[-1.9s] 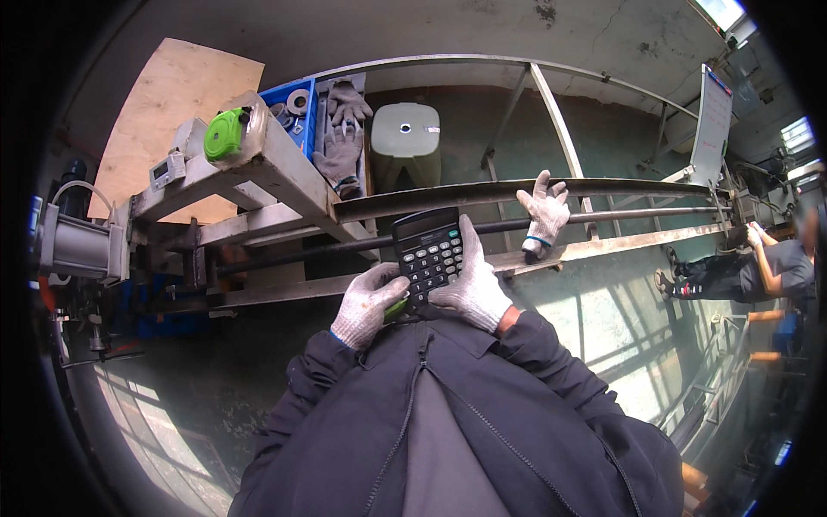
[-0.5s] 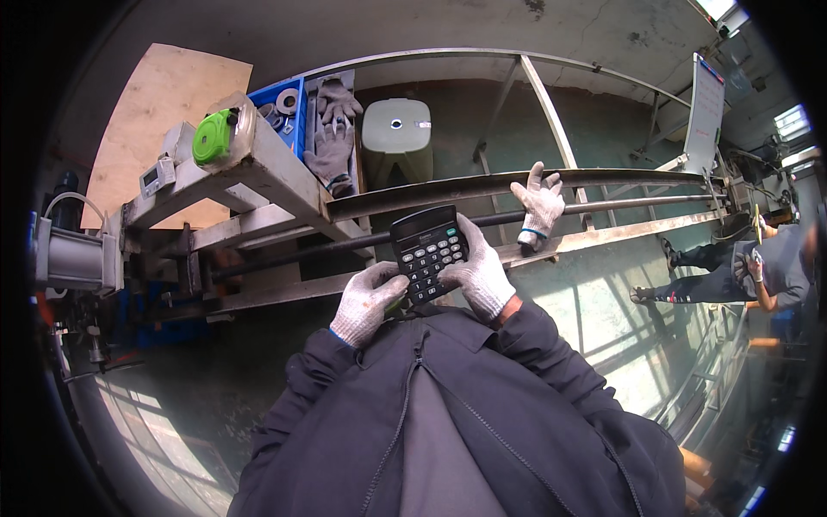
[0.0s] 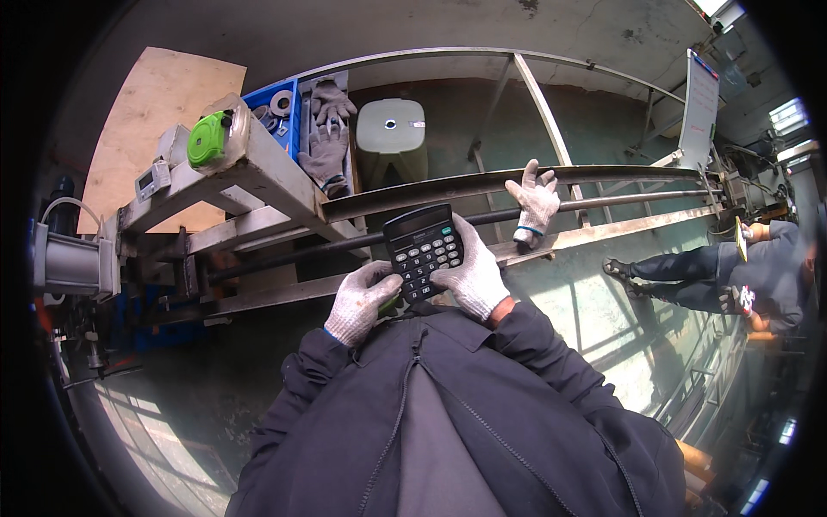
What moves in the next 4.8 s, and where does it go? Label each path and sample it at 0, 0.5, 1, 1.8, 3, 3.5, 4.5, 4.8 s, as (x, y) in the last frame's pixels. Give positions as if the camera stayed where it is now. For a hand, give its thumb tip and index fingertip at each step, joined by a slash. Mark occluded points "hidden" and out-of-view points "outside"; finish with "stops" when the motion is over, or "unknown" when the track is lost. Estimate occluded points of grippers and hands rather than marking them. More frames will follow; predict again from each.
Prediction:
black calculator: (425, 252) (417, 253) (420, 256) (423, 258) (413, 259) (410, 262) (371, 177) (353, 129)
small green tape measure: (388, 305) (379, 305) (382, 308) (387, 307) (374, 308) (372, 311) (331, 306) (334, 301)
left hand: (397, 279)/(401, 272) (388, 278)/(394, 275) (391, 281)/(397, 276) (398, 283)/(401, 277) (385, 280)/(390, 279) (382, 284)/(389, 281) (328, 276)/(340, 277) (326, 275)/(335, 275)
right hand: (444, 275)/(456, 214) (447, 280)/(442, 216) (440, 274)/(444, 223) (426, 275)/(450, 225) (447, 287)/(437, 224) (455, 291)/(432, 230) (410, 210)/(406, 170) (387, 157)/(376, 128)

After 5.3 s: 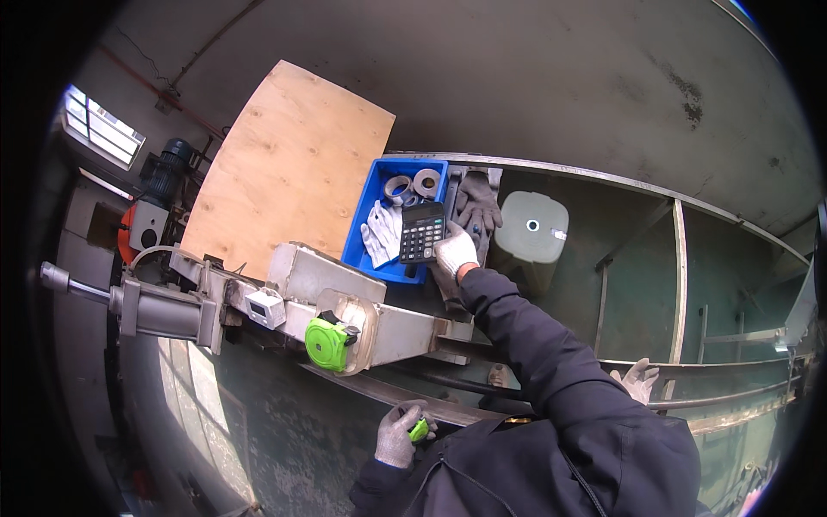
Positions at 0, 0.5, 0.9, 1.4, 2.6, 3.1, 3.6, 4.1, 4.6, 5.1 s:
black calculator: (423, 233) (402, 228) (403, 250) stops
small green tape measure: (419, 430) (415, 433) (411, 430) (499, 470) hidden hidden hidden hidden hidden hidden
left hand: (416, 408)/(422, 406) (411, 412)/(418, 409) (412, 409)/(421, 408) (521, 465)/(524, 455) (629, 505)/(629, 499) (477, 433)/(471, 428) (394, 371)/(392, 369) (396, 372)/(380, 361) (399, 370)/(386, 360) (398, 374)/(394, 375)
right hand: (439, 243)/(437, 228) (402, 228)/(410, 232) (493, 332)/(501, 319) (560, 498)/(565, 488) outside (627, 464)/(627, 455) (441, 256)/(424, 226) (442, 246)/(414, 224) stops

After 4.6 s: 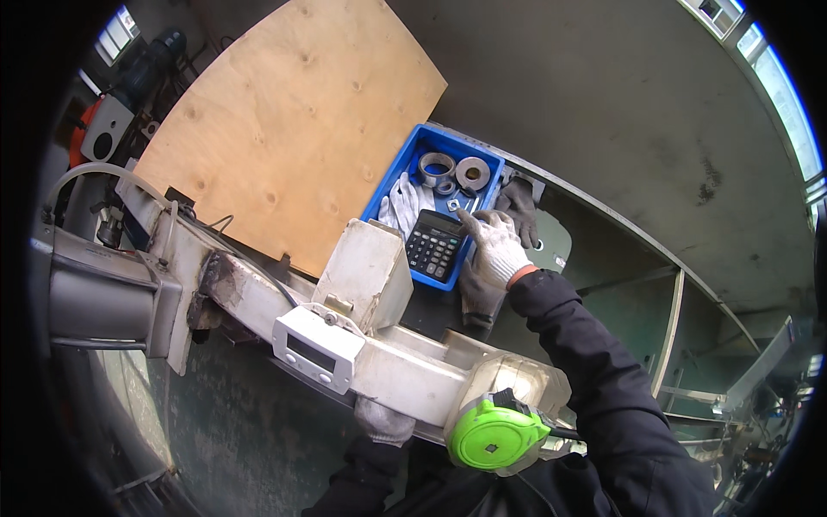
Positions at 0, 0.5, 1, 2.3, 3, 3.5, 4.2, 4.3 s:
left hand: (407, 388)/(394, 376) (401, 391)/(399, 392) (401, 389)/(401, 386) (402, 390)/(400, 388) (424, 376)/(412, 364) outside outside outside
right hand: (482, 255)/(461, 211) (479, 254)/(462, 217) (490, 265)/(470, 227) (481, 262)/(478, 212) (577, 479)/(592, 451) outside outside outside

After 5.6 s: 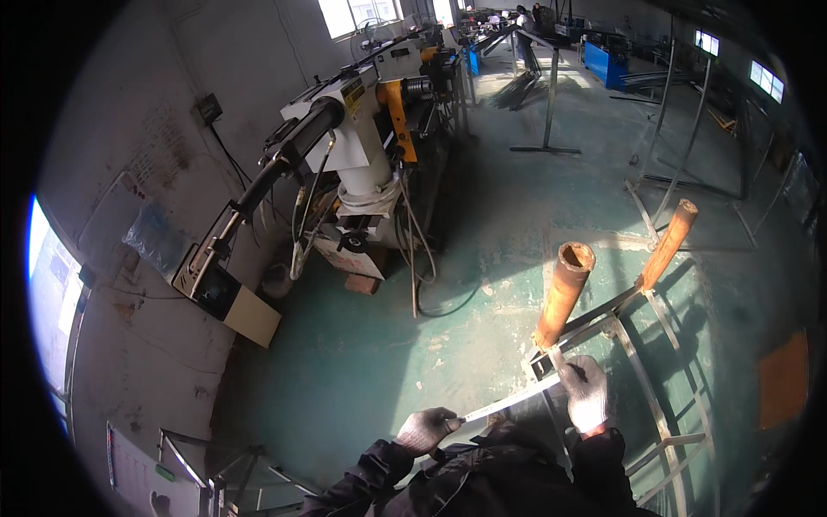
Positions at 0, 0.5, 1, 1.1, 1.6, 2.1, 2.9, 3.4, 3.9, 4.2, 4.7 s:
small green tape measure: (448, 424) (389, 280) (398, 170) (408, 162) (430, 127) hidden hidden hidden hidden (433, 96) (426, 104)
left hand: (460, 421)/(454, 422) (397, 279)/(394, 282) (401, 173)/(400, 172) (412, 163)/(409, 164) (434, 125)/(430, 129) (428, 113)/(425, 116) (435, 105)/(434, 110) (433, 108)/(426, 106) (430, 107)/(430, 108) (433, 97)/(432, 96) (427, 103)/(424, 104)
right hand: (562, 369)/(564, 368) (553, 85)/(554, 88) (555, 84)/(553, 87) (550, 80)/(548, 83) (467, 87)/(463, 91) (459, 68)/(456, 71) (457, 59)/(456, 59) (455, 58)/(454, 59) (460, 69)/(459, 68) (454, 65)/(453, 69) (452, 63)/(450, 67)

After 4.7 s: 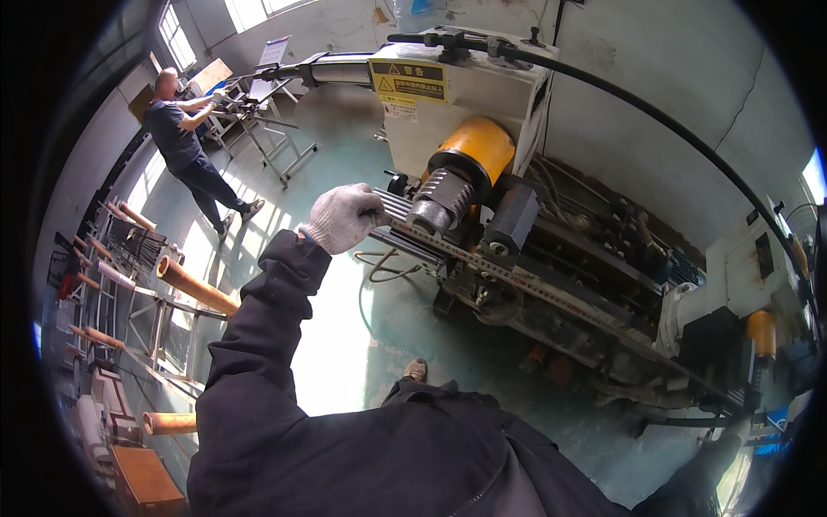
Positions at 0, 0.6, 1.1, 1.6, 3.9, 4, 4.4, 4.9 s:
small green tape measure: (376, 216) (373, 218) (354, 346) (277, 338) hidden hidden hidden hidden
left hand: (385, 221)/(378, 214) (385, 224)/(378, 217) (362, 347)/(356, 341) (285, 328)/(283, 341) (291, 204)/(294, 201) (294, 200)/(297, 199) (297, 207)/(298, 205) (314, 251)/(318, 254)
right hand: (751, 407)/(745, 402) (754, 413)/(747, 407) (565, 397)/(564, 395) (373, 303)/(376, 307) (402, 195)/(405, 196) (404, 184)/(405, 184) (368, 202)/(369, 210) (310, 243)/(316, 252)

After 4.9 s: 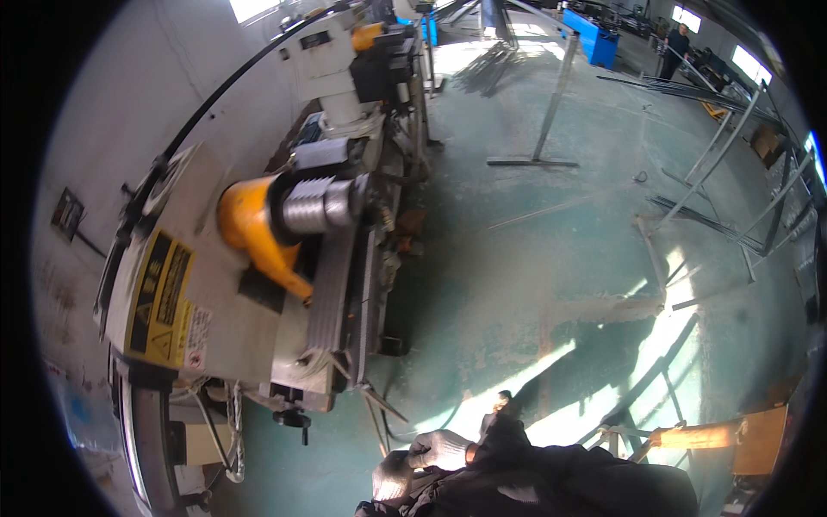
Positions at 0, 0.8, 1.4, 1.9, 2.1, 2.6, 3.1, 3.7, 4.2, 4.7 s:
small green tape measure: hidden (446, 296) (416, 183) (408, 146) (409, 144) (398, 190) (385, 254) (342, 265) stops
left hand: (415, 462)/(414, 460) (451, 291)/(444, 299) (421, 183)/(411, 183) (409, 149)/(412, 145) (410, 147)/(413, 143) (403, 152)/(404, 149) (384, 251)/(380, 254) (347, 257)/(337, 264) (344, 263)/(333, 271) (345, 260)/(332, 264)
right hand: (409, 462)/(414, 456) (551, 77)/(544, 80) (444, 36)/(440, 38) (412, 42)/(409, 42) (410, 42)/(407, 43) (411, 52)/(409, 54) (402, 35)/(402, 43) (396, 35)/(397, 42) stops

